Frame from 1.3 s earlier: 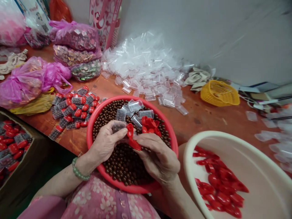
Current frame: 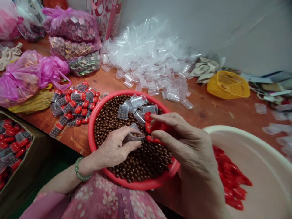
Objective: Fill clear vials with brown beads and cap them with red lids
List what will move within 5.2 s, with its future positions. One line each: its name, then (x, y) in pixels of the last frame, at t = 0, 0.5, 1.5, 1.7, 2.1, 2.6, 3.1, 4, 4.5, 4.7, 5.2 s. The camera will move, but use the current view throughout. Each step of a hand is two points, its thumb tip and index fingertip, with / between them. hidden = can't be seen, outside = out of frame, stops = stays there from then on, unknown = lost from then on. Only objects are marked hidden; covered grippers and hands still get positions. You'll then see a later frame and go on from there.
clear plastic vial: (135, 137) (133, 136) (129, 135) (129, 140) (126, 136) (122, 137) (67, 96) hidden hidden hidden hidden
red flip lid: (153, 138) (142, 132) (136, 129) (134, 132) (130, 129) (125, 131) (74, 95) hidden hidden hidden hidden
clear plastic vial: (135, 127) (135, 127) (135, 127) (135, 127) (135, 127) (135, 127) (135, 127) (138, 137) (138, 138) (139, 133) (128, 125)
left hand: (142, 143)/(144, 138) (140, 143)/(138, 145) (143, 139)/(141, 140) (137, 138)/(136, 145) (138, 135)/(136, 141) (133, 135)/(134, 143) (76, 98)/(76, 92) (130, 164)/(123, 127) (135, 156)/(131, 124) (130, 144)/(137, 125) (126, 130)/(131, 125)
right hand: (149, 132)/(152, 115) (139, 137)/(130, 128) (136, 133)/(129, 120) (127, 143)/(126, 124) (120, 142)/(126, 121) (118, 145)/(118, 121) (154, 132)/(150, 124) (135, 131)/(142, 138) (131, 133)/(141, 135) (135, 127)/(141, 132) (131, 132)/(129, 131)

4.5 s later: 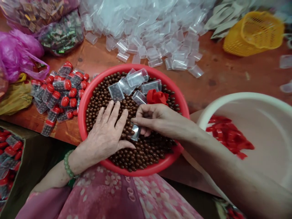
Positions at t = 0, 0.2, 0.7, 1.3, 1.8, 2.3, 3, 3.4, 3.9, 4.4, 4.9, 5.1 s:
clear plastic vial: (135, 131) (136, 127) (121, 117) (115, 124) (107, 129) (113, 129) (108, 125) (104, 127) (112, 125) (122, 135) (116, 132) (114, 127)
red flip lid: (149, 131) (149, 131) (149, 131) (149, 131) (149, 131) (149, 131) (149, 131) (149, 131) (149, 131) (158, 124) (147, 124) (143, 122)
left hand: (134, 146)/(127, 111) (128, 135)/(133, 113) (120, 122)/(126, 115) (119, 129)/(121, 128) (120, 134)/(121, 128) (119, 132)/(124, 125) (124, 131)/(127, 125) (124, 131)/(123, 128) (122, 128)/(124, 118) (132, 135)/(131, 128) (137, 134)/(127, 125) (132, 130)/(129, 122)
right hand: (126, 123)/(139, 122) (131, 117)/(139, 120) (128, 121)/(125, 119) (130, 115)/(126, 115) (130, 119)/(123, 118) (135, 121)/(135, 119) (125, 118)/(123, 122) (118, 123)/(114, 127) (179, 114)/(170, 112) (156, 127)/(146, 121) (150, 127)/(153, 119) (147, 127)/(145, 119)

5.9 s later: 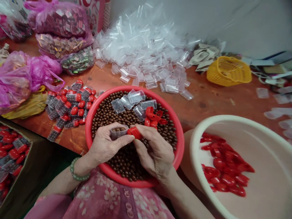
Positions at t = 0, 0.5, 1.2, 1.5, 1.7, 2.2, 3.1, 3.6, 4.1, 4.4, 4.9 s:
clear plastic vial: (119, 133) (122, 132) (124, 136) (125, 138) (122, 142) (121, 138) (120, 141) (63, 108) hidden hidden hidden
red flip lid: (135, 133) (139, 131) (129, 129) (129, 128) (126, 127) (126, 125) (123, 130) (68, 102) hidden hidden hidden
clear plastic vial: (118, 106) (118, 106) (118, 106) (118, 106) (118, 106) (118, 106) (118, 106) (118, 106) (117, 103) (118, 112) (128, 132)
left hand: (136, 136)/(131, 134) (136, 133)/(132, 135) (145, 143)/(134, 149) (141, 148)/(131, 148) (130, 133)/(130, 147) (121, 119)/(129, 141) (116, 117)/(125, 146) (73, 102)/(76, 102) (71, 100)/(66, 89) (117, 155)/(103, 118) (123, 146)/(114, 120)
right hand: (133, 140)/(133, 130) (134, 135)/(133, 123) (130, 130)/(127, 126) (130, 129)/(126, 126) (129, 126)/(123, 121) (110, 156)/(119, 120) (114, 143)/(117, 124) (128, 130)/(130, 112) (117, 108)/(117, 101) (117, 113)/(117, 110) (122, 126)/(123, 128)

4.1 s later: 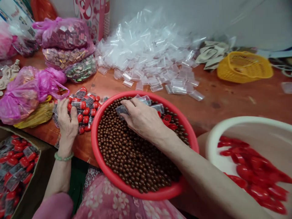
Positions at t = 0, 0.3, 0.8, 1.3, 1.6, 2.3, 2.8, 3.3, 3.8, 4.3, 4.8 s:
clear plastic vial: (122, 109) (124, 119) (135, 140) (137, 141) (138, 140) (140, 148) (130, 143) (134, 138) (135, 146) (134, 139) (136, 139)
left hand: (76, 109)/(71, 99) (125, 165)/(109, 127) (131, 155)/(120, 127) (131, 153)/(121, 128) (131, 153)/(122, 129) (147, 161)/(138, 130) (142, 148)/(145, 137) (143, 149)/(146, 138) (144, 161)/(152, 141) (146, 152)/(149, 141) (146, 144)/(147, 135)
right hand: (123, 115)/(122, 108) (123, 120)/(122, 117) (129, 134)/(130, 136) (140, 144)/(134, 141) (138, 144)/(134, 139) (135, 142)/(140, 144) (137, 141)/(141, 144) (203, 142)/(196, 145) (172, 140)/(170, 136) (167, 140)/(165, 136) (174, 119)/(171, 117)

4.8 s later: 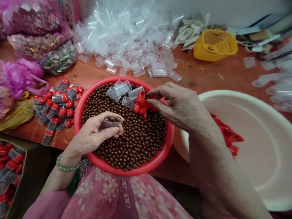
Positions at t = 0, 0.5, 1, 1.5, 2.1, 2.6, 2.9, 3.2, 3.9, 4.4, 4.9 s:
clear plastic vial: (112, 123) (109, 116) (110, 118) (112, 128) (106, 127) (102, 123) (100, 123) (96, 119) (99, 121) (96, 121) (96, 124)
red flip lid: (141, 99) (138, 101) (137, 118) (128, 121) (120, 119) (133, 114) (127, 113) (118, 111) (111, 120) (111, 125) (105, 124)
red flip lid: (137, 109) (137, 110) (125, 112) (111, 114) stops
left hand: (120, 126)/(121, 118) (122, 127)/(122, 113) (121, 127)/(122, 120) (121, 142)/(120, 134) (114, 141)/(114, 129) (98, 112)/(115, 118) (84, 100)/(114, 115) (108, 126)/(110, 114) (113, 128)/(110, 121) (113, 132)/(106, 123) (115, 131)/(105, 130)
right hand: (148, 100)/(146, 98) (136, 105)/(137, 103) (134, 105)/(131, 101) (116, 134)/(110, 123) (109, 132)/(118, 124) (118, 114)/(120, 110) (125, 94)/(127, 86) (123, 88)/(125, 88) (118, 114)/(110, 110) (120, 132)/(111, 124) (110, 131)/(104, 127)

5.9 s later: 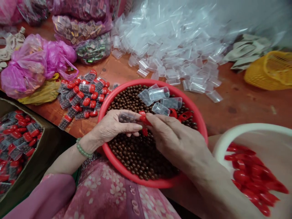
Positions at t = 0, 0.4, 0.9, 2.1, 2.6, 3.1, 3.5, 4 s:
clear plastic vial: (129, 118) (131, 127) (129, 127) (135, 129) (139, 132) hidden hidden hidden
red flip lid: (145, 120) (139, 119) (134, 120) (137, 121) (140, 117) hidden hidden hidden
left hand: (148, 129)/(143, 121) (149, 140)/(143, 134) (149, 140)/(135, 137) (156, 142)/(146, 135) unknown
right hand: (150, 128)/(141, 117) (142, 124)/(139, 115) (136, 125)/(134, 117) (128, 135)/(132, 116) (127, 145)/(129, 125) (151, 124)/(147, 118) (145, 127)/(147, 120) (156, 112)/(154, 109)

